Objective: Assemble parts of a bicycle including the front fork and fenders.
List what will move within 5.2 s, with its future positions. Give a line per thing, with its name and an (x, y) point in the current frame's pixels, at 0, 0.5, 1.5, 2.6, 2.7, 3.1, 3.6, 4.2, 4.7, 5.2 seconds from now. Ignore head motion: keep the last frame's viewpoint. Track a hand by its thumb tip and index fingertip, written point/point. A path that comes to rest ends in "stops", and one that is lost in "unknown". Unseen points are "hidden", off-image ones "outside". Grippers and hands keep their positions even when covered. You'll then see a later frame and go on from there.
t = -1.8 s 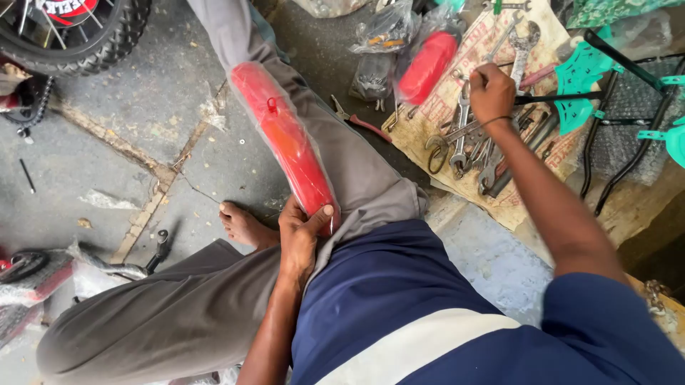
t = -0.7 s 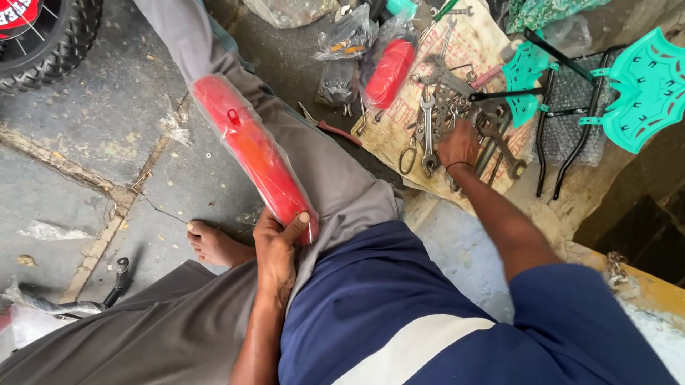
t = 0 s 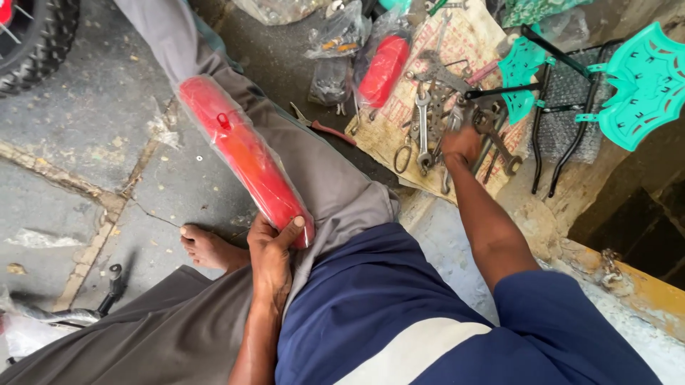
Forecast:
red plastic-wrapped fender: (246, 156) (246, 161) (270, 157) (245, 144) (245, 145) (267, 125) (219, 124) (173, 133) stops
left hand: (300, 218)/(294, 209) (299, 219)/(295, 211) (309, 206)/(302, 197) (313, 214)/(302, 202) (313, 214)/(302, 204) (305, 217)/(295, 215) (264, 201)/(262, 201) (226, 189)/(221, 188) (232, 186)/(225, 187) (235, 182)/(227, 183)
right hand: (451, 132)/(459, 136) (445, 123)/(451, 135) (400, 76)/(403, 77) (318, 208)/(318, 198) (316, 208)/(318, 197) (320, 222)/(322, 217) (302, 182)/(328, 189) (438, 90)/(439, 105) (393, 22)/outside (413, 12)/(409, 2)

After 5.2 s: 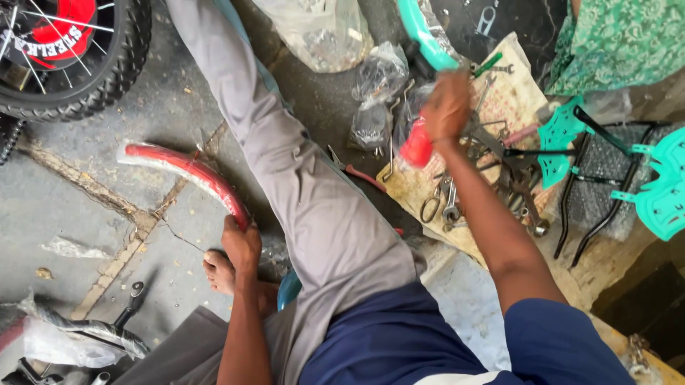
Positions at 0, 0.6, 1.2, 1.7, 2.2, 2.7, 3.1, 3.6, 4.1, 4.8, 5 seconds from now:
red plastic-wrapped fender: (197, 173) (196, 176) (196, 183) (196, 183) (196, 183) (196, 183) (196, 183) (196, 183) (196, 183) (185, 167) (174, 170)
thin metal punch pin: hidden hidden hidden (232, 226) (232, 226) (232, 226) (232, 226) (232, 226) (232, 226) (235, 215) (236, 212)
small bolt with nut: hidden hidden (293, 262) (295, 306) (290, 320) (292, 323) (279, 314) (259, 285) (247, 253) (278, 203) (271, 211)
left hand: (250, 221)/(242, 221) (238, 224)/(212, 224) (292, 264)/(293, 259) (292, 304)/(282, 290) (286, 320)/(256, 296) (269, 311)/(263, 294) (260, 326)/(248, 305) (234, 268)/(252, 277) (233, 257)/(245, 257) (248, 218)/(233, 214) (227, 214)/(218, 214)
right hand: (442, 85)/(439, 76) (452, 28)/(458, 21) (300, 264)/(298, 257) (302, 306)/(296, 302) (294, 318)/(288, 314) (301, 322)/(300, 320) (293, 302)/(290, 302) (270, 279)/(268, 279) (259, 240)/(258, 243) (285, 198)/(279, 195) (241, 205)/(245, 206)

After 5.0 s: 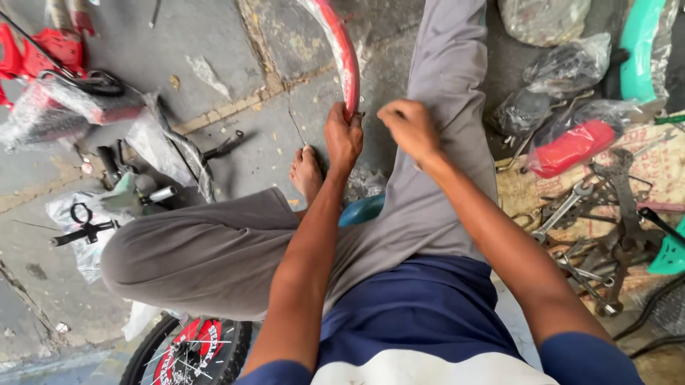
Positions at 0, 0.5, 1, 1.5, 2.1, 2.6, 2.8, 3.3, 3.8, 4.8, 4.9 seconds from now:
red plastic-wrapped fender: (342, 45) (321, 28) (344, 75) (353, 98) (414, 65) (449, 66) (425, 72) (299, 26) (274, 48) (220, 36) (237, 24)
thin metal punch pin: (361, 117) (368, 111) (361, 106) (353, 102) stops
small bolt with nut: (423, 136) (403, 144) (380, 153) (379, 181) (374, 168) (371, 158) (367, 151) hidden hidden hidden hidden
left hand: (355, 113)/(348, 109) (326, 106)/(325, 100) (368, 155)/(358, 145) (379, 181)/(368, 172) (385, 182)/(383, 150) (366, 163)/(366, 168) (366, 151)/(363, 159) (332, 152)/(329, 146) (319, 150)/(315, 131) (289, 139)/(287, 125) (299, 135)/(301, 126)
right hand: (381, 113)/(381, 117) (380, 110)/(384, 123) (391, 149)/(384, 141) (385, 182)/(384, 170) (390, 155)/(386, 154) (374, 150)/(380, 149) (370, 143)/(383, 156) (361, 106)/(363, 101) (358, 102)/(361, 99) outside outside

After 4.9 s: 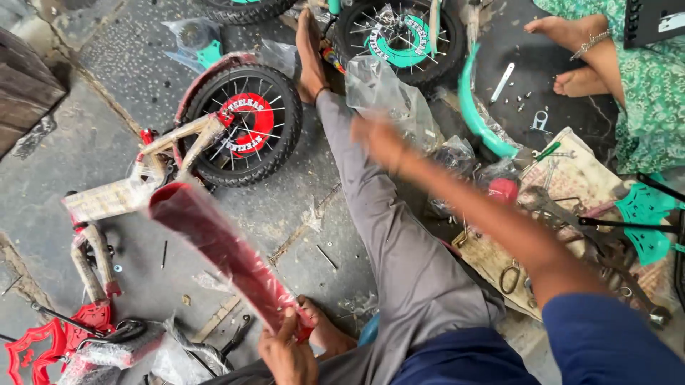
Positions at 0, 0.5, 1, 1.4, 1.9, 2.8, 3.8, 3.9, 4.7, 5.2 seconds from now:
red plastic-wrapped fender: (227, 255) (221, 260) (198, 283) (222, 275) (197, 272) (218, 259) (299, 285) (289, 285) (271, 280) (315, 257)
black wire fender stay: hidden hidden hidden hidden hidden hidden (309, 379) outside (358, 338) (351, 246)
left hand: (287, 310)/(287, 303) (289, 335)/(293, 323) (268, 345)/(266, 332) (277, 337)/(275, 325) (268, 334)/(268, 321) (269, 325)/(267, 323) (300, 344)/(300, 334) (291, 339)/(295, 334) (288, 335)/(297, 333) (320, 327)/(331, 332)
right hand: (357, 133)/(358, 130) (359, 308)/(363, 297) (356, 309)/(360, 297) (393, 177)/(399, 163) (547, 77)/(545, 87) (516, 61)/(522, 59) (327, 378)/(303, 354) outside (364, 271)/(362, 268) (352, 249)/(345, 246)

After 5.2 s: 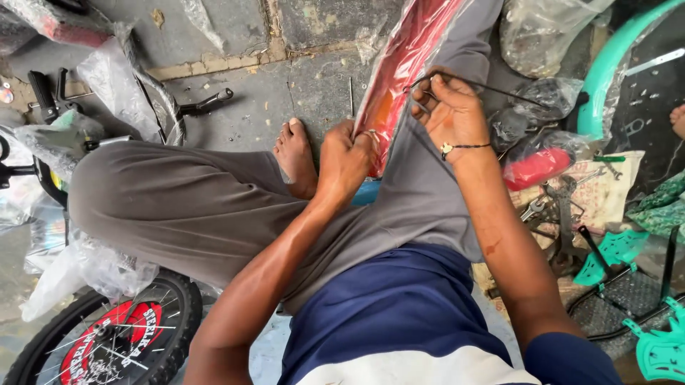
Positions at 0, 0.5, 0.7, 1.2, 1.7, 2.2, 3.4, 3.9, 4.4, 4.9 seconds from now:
red plastic-wrapped fender: (409, 59) (419, 61) (419, 63) (417, 63) (430, 56) (499, 50) (531, 88) (529, 91) (529, 89) (534, 85)
black wire fender stay: (439, 77) (447, 87) (446, 106) (442, 110) (474, 106) (432, 134) (463, 171) stops
left hand: (362, 133)/(366, 145) (371, 128)/(372, 127) (371, 127)/(376, 124) (366, 126)/(373, 124) (374, 127)/(381, 124) (386, 141)/(388, 126) (405, 157)/(410, 165) (409, 161)/(413, 169) stops
right hand: (438, 81)/(432, 73) (448, 91)/(439, 86) (424, 107)/(423, 83) (461, 106)/(444, 85) (406, 128)/(402, 115) (397, 136)/(394, 133) (435, 154)/(427, 144) (421, 160)/(412, 152) (431, 168)/(418, 155) (437, 163)/(417, 154)

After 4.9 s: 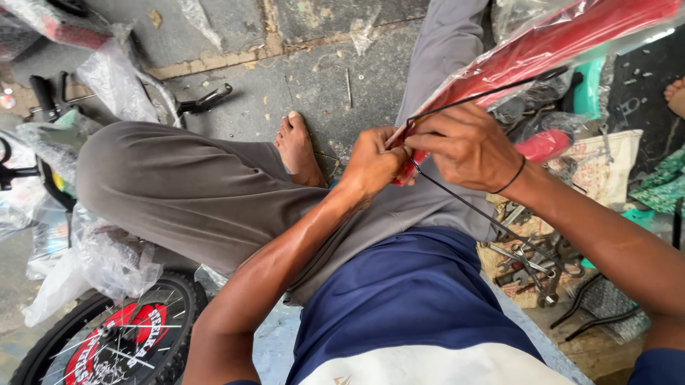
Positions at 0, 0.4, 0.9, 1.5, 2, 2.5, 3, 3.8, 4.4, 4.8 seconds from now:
red plastic-wrapped fender: (532, 56) (527, 57) (523, 52) (503, 49) (498, 51) (445, 58) (371, 124) (411, 141) (360, 144) (346, 139)
black wire fender stay: (462, 148) (462, 146) (459, 142) (458, 132) (458, 130) (420, 158) (477, 189) (405, 129) (355, 86) (335, 89)
small bolt with nut: (411, 142) (411, 143) (407, 139) (404, 132) (406, 134) (400, 132) (405, 217) (380, 184) (362, 161) (344, 150)
left hand: (409, 147)/(413, 151) (410, 147)/(414, 152) (411, 145)/(415, 149) (406, 139)/(412, 141) (406, 140)/(410, 141) (400, 144)/(405, 142) (361, 142)/(413, 157) (406, 245)/(414, 215) (374, 162)/(359, 137) (358, 152)/(343, 134)
right hand: (437, 142)/(417, 134) (427, 145)/(419, 136) (434, 147)/(424, 137) (426, 139)/(420, 129) (427, 140)/(414, 129) (439, 178)/(418, 114) (469, 214)/(389, 170) (463, 166)/(390, 143) (450, 161)/(457, 147) (452, 142)/(456, 136)

